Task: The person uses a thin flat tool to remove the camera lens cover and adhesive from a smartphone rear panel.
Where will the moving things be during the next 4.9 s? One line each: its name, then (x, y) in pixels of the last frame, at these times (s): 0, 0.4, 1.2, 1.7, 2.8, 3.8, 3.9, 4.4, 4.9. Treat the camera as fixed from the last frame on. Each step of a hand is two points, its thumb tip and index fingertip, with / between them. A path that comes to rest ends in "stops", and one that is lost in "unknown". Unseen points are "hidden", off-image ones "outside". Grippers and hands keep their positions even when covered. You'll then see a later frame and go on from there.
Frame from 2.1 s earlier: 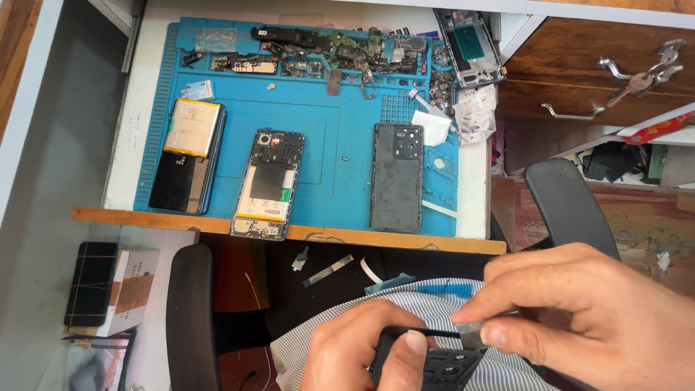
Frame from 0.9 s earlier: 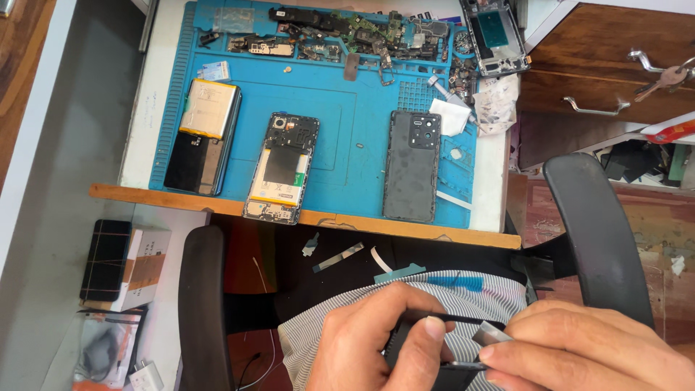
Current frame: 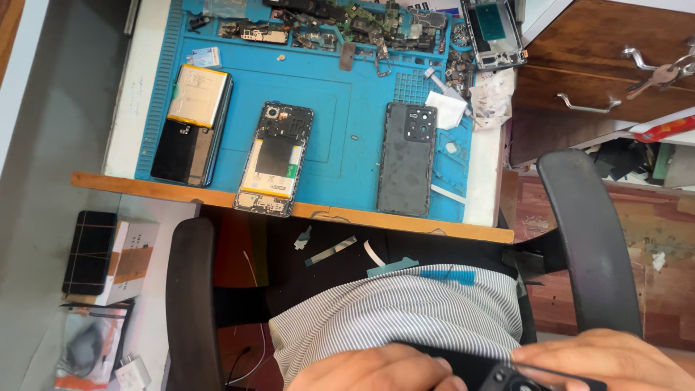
dark vivo rear panel with camera cutout: (462, 371) (434, 343) (436, 356) (455, 345) (427, 345) (440, 362) (440, 363) (429, 344) (425, 332)
square camera lens cover: (516, 382) (527, 378) (539, 384) (516, 366) (476, 305) (493, 333) (494, 333) (476, 315) (466, 293)
right hand: (565, 375)/(540, 349) (567, 371)/(552, 338) (583, 367)/(566, 338) (551, 355)/(546, 321) (493, 300)/(491, 286) (522, 341)/(506, 314) (521, 340)/(507, 315) (490, 300)/(498, 280) (504, 314)/(461, 269)

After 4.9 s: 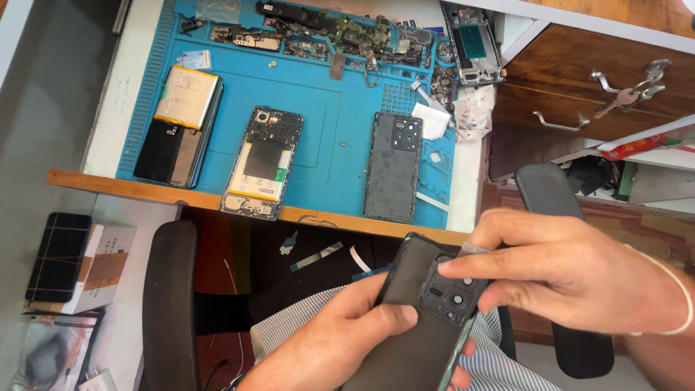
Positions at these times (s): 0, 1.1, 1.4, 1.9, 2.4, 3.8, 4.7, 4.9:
dark vivo rear panel with camera cutout: (410, 331) (416, 344) (420, 350) (415, 340) (343, 166) (322, 85) stops
square camera lens cover: (450, 293) (458, 310) (460, 309) (464, 293) (540, 160) (444, 234) (444, 230) (452, 238)
thin flat metal blade: (474, 251) (482, 267) (482, 268) (485, 248) (539, 136) (492, 216) (478, 223) (487, 239)
left hand: (408, 312)/(431, 288) (422, 327)/(443, 305) (425, 327)/(445, 308) (420, 317)/(434, 306) (340, 147)/(330, 137) (440, 237)/(446, 212) (440, 234)/(448, 217) (440, 235)/(451, 227)
right hand: (486, 313)/(445, 269) (488, 333)/(464, 284) (485, 328)/(468, 281) (500, 302)/(487, 264) (568, 162)/(542, 160) (500, 229)/(493, 197) (497, 230)/(495, 209) (502, 243)/(512, 225)

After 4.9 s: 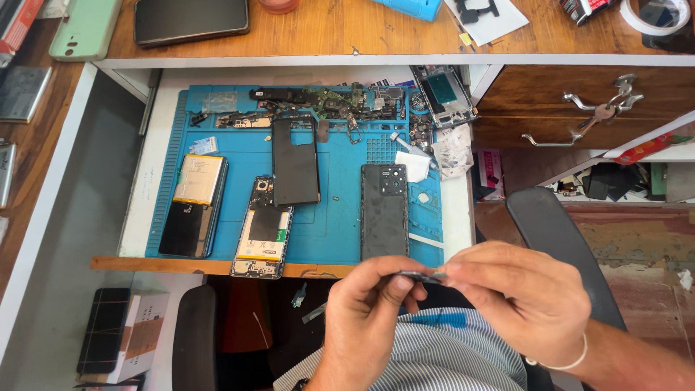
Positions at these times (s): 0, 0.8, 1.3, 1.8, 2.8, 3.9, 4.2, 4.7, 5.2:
square camera lens cover: (420, 277) (419, 280) (419, 287) (426, 309) (429, 289) (437, 290) (442, 288) (446, 286) (450, 285)
thin flat metal blade: (441, 275) (442, 267) (444, 274) (448, 314) (464, 269) (456, 264) hidden hidden hidden
left hand: (408, 275)/(419, 267) (412, 278)/(419, 267) (412, 283)/(401, 274) (401, 299)/(403, 306) (419, 295)/(399, 281) (398, 278)/(405, 279) (396, 274)/(418, 292) (403, 279)/(426, 284) (400, 279)/(417, 291)
right hand: (457, 276)/(457, 260) (457, 276)/(451, 254) (462, 284)/(453, 264) (462, 316)/(467, 298) (469, 282)/(467, 268) (461, 285)/(456, 275) (466, 259)/(456, 274) (468, 249)/(457, 271) (475, 247)/(462, 272)

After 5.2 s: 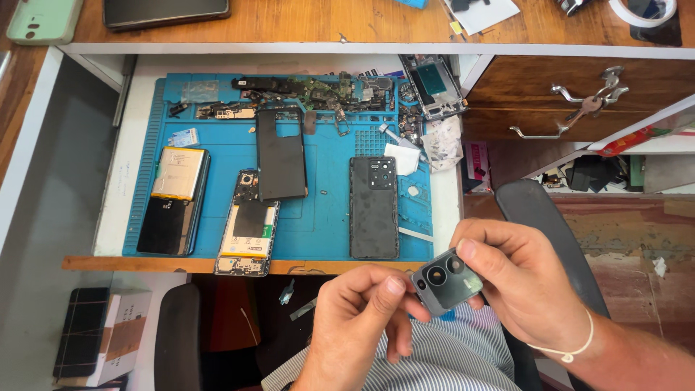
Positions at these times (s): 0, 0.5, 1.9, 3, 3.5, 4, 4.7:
square camera lens cover: (446, 282) (444, 270) (423, 285) (441, 319) (444, 334) (446, 334) (429, 311)
thin flat metal blade: hidden hidden (519, 256) (526, 299) (524, 299) (524, 299) (488, 296)
left hand: (395, 277)/(412, 289) (414, 297)/(405, 275) (384, 280)/(420, 266) (420, 335)/(429, 303) (444, 351)/(418, 317) (447, 359)/(421, 319) (422, 316)/(409, 279)
right hand: (471, 243)/(458, 269) (464, 240)/(456, 260) (515, 275)/(512, 245) (524, 299)/(521, 274) (527, 306)/(522, 272) (530, 305)/(524, 267) (497, 302)/(486, 280)

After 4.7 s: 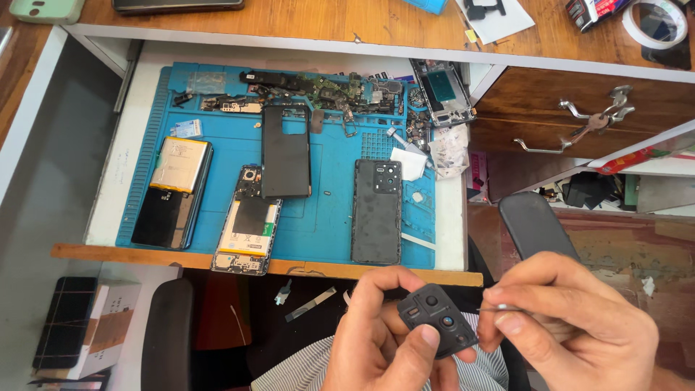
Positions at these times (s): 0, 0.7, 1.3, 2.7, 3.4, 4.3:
square camera lens cover: (437, 320) (443, 328) (463, 333) (357, 241) hidden (353, 147)
thin flat metal blade: (497, 308) (498, 298) (496, 303) (443, 207) hidden hidden
scuffed black rear panel with camera cover: (377, 211) (377, 211) (377, 211) (377, 211) (382, 211) (420, 201)
left hand: (429, 326)/(416, 287) (437, 335)/(420, 292) (446, 342)/(451, 294) (370, 264)/(354, 222) (349, 152)/(337, 113) (395, 195)/(391, 176)
right hand: (506, 315)/(496, 292) (508, 307)/(505, 277) (501, 307)/(505, 280) (452, 209)/(441, 204) (401, 231)/(417, 231) (433, 257)/(443, 239)

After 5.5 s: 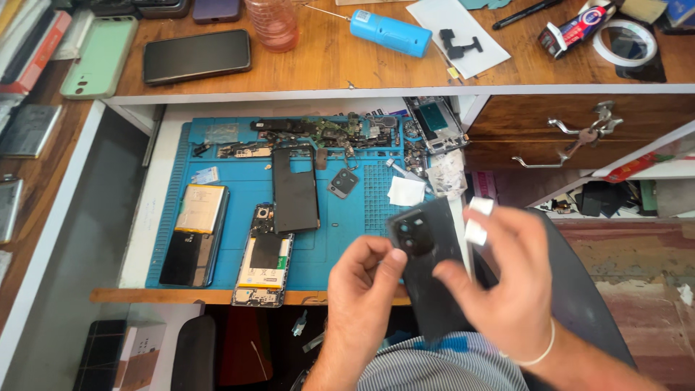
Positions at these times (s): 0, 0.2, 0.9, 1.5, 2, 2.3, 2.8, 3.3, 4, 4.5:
thin flat metal blade: (478, 220) hidden hidden hidden hidden (470, 237) (468, 241) (490, 245) (504, 261) (515, 278)
scuffed black rear panel with camera cover: (435, 269) (463, 301) (465, 313) (464, 316) (473, 318) (479, 304) (477, 309) (482, 301) (482, 299) (486, 295)
left hand: (399, 252)/(401, 254) (426, 275)/(431, 279) (432, 290)/(428, 298) (437, 292)/(437, 303) (439, 295)/(441, 306) (441, 294)/(439, 293) (443, 299)/(440, 309) (444, 294)/(439, 293) (445, 291)/(435, 294) (446, 285)/(433, 285)
right hand: (441, 266)/(467, 222) (463, 233)/(451, 228) (462, 236)/(451, 252) (448, 241)/(435, 272) (457, 245)/(442, 272) (477, 242)/(477, 253) (477, 246)/(480, 257) (486, 255)/(502, 254) (494, 270)/(516, 269) (494, 289)/(517, 285)

